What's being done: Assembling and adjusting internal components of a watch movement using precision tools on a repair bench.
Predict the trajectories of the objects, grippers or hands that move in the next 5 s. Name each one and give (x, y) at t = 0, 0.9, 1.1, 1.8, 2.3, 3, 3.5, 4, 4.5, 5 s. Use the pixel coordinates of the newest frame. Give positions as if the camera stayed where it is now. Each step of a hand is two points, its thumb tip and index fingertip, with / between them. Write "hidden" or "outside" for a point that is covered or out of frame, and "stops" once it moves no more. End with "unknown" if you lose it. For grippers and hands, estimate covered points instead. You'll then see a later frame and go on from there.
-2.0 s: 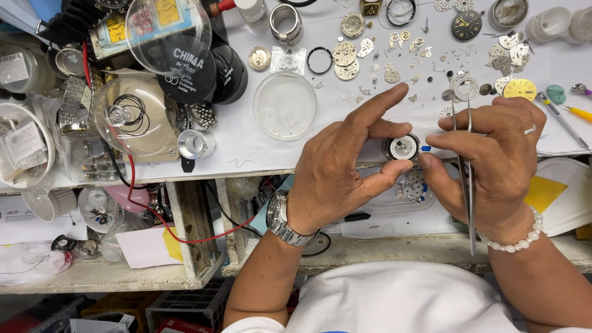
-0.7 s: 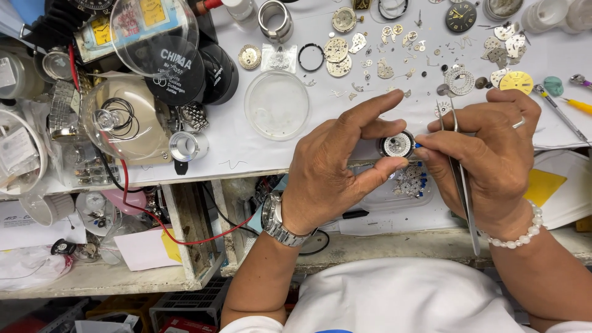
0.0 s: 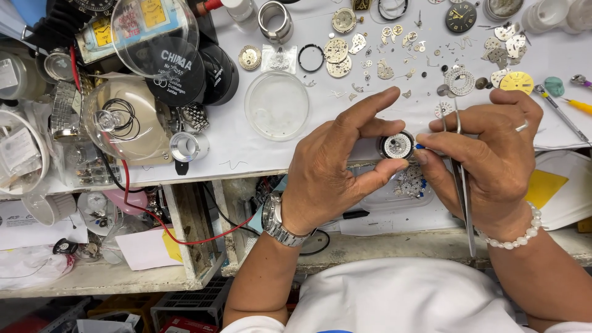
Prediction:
watch movement in black holder with blue stem: (398, 145) (397, 145) (396, 146) (396, 145) (399, 154) (395, 163) stops
steel tweezers: (462, 180) (466, 183) (461, 180) (466, 180) (570, 261) (448, 161) (449, 152) (456, 158) (451, 154) (452, 145)
left hand: (407, 161)/(389, 100) (405, 161)/(387, 99) (407, 161)/(388, 99) (407, 161)/(389, 100) (411, 162)/(393, 111) (403, 174)/(395, 140) stops
right hand: (420, 146)/(421, 138) (426, 149)/(424, 139) (420, 147)/(425, 140) (418, 153)/(428, 138) (557, 199)/(497, 149) (424, 158)/(455, 115) (432, 150)/(450, 115) (420, 160)/(460, 117) (421, 155)/(454, 117) (431, 147)/(447, 113)

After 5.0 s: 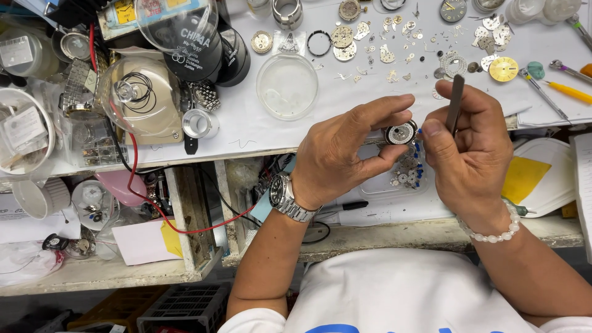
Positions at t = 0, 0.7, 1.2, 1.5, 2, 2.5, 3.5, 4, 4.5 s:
watch movement in black holder with blue stem: (401, 132) (404, 129) (401, 130) (402, 130) (402, 130) (407, 122) (404, 131) stops
steel tweezers: (453, 111) (462, 116) (464, 101) (465, 101) (467, 99) (519, 109) (555, 102) stops
left hand: (404, 144)/(405, 105) (406, 140)/(407, 109) (407, 140)/(405, 104) (408, 140)/(405, 102) (408, 141)/(407, 102) (420, 142)/(402, 80) (415, 146)/(408, 97) (416, 143)/(410, 98) (419, 142)/(414, 99)
right hand: (431, 120)/(445, 89) (436, 123)/(452, 84) (435, 114)/(446, 90) (426, 119)/(443, 89) (435, 117)/(444, 90) (514, 106)/(520, 97) (425, 134)/(426, 120) (422, 137)/(431, 123) (426, 134)/(430, 128)

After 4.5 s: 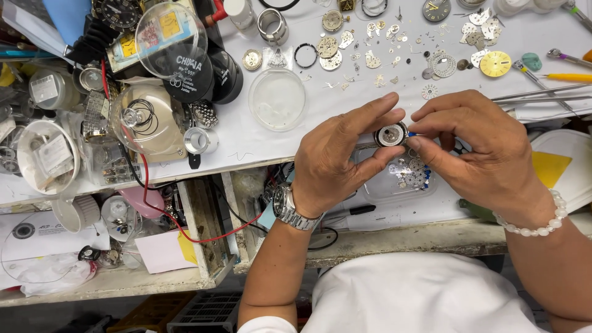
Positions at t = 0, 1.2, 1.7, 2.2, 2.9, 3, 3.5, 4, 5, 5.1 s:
watch movement in black holder with blue stem: (390, 135) (392, 136) (394, 135) (393, 135) (393, 134) (393, 135) (392, 134) (392, 133) (389, 123) (389, 119)
left hand: (404, 145)/(388, 105) (406, 147)/(389, 105) (406, 147)/(391, 105) (405, 147)/(390, 105) (406, 147)/(389, 105) (406, 145)/(390, 105) (405, 146)/(386, 104) (406, 146)/(387, 102) (400, 134)/(369, 76) (400, 134)/(369, 76)
right hand: (414, 136)/(417, 130) (417, 136)/(416, 130) (411, 144)/(418, 125) (413, 143)/(419, 131) (412, 144)/(420, 132) (413, 144)/(417, 133) (415, 139)/(416, 131) (416, 137)/(417, 129) (413, 125)/(415, 116) (410, 129)/(414, 111)

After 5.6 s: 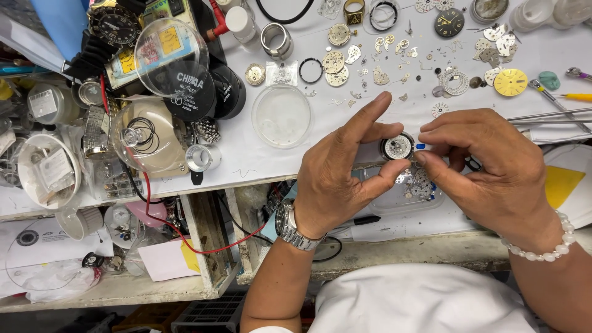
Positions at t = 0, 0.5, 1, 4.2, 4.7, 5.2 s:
steel tweezers: (553, 117) (553, 117) (515, 127) hidden hidden hidden
left hand: (408, 157)/(380, 107) (409, 158)/(381, 108) (418, 160)/(395, 95) (428, 168)/(381, 98) (421, 170)/(379, 104) (423, 164)/(387, 99)
right hand: (419, 151)/(424, 139) (427, 146)/(426, 136) (528, 127)/(529, 111) unknown

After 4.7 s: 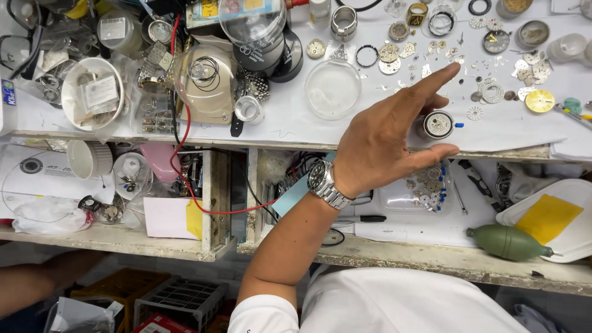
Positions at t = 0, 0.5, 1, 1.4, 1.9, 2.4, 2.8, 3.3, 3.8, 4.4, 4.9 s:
precision screwdriver with purple band: outside outside outside (582, 119) (541, 119) (487, 112) (476, 111) (469, 112) stops
left hand: (456, 149)/(444, 75) (459, 144)/(451, 72) (451, 139)/(449, 75) (452, 138)/(446, 74) (454, 137)/(448, 71) (457, 133)/(453, 108) stops

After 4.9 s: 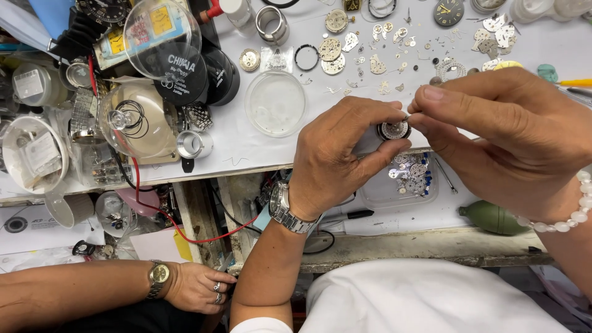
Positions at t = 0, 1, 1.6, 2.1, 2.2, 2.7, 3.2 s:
watch movement in black holder with blue stem: (394, 129) (395, 127) (397, 126) (392, 126) (391, 126) (395, 123) (403, 119)
precision screwdriver with purple band: (408, 117) (413, 114) (415, 114) (419, 111) (421, 107) (423, 103) outside
left hand: (410, 140)/(399, 115) (412, 139)/(400, 109) (413, 137)/(402, 111) (407, 131)/(396, 99) (405, 129)/(395, 99) (408, 130)/(400, 99) (416, 133)/(395, 92)
right hand: (413, 115)/(425, 92) (413, 113)/(428, 91) (419, 111)/(430, 85) (428, 119)/(434, 84) (428, 116)/(435, 78) (425, 100)/(440, 72) outside

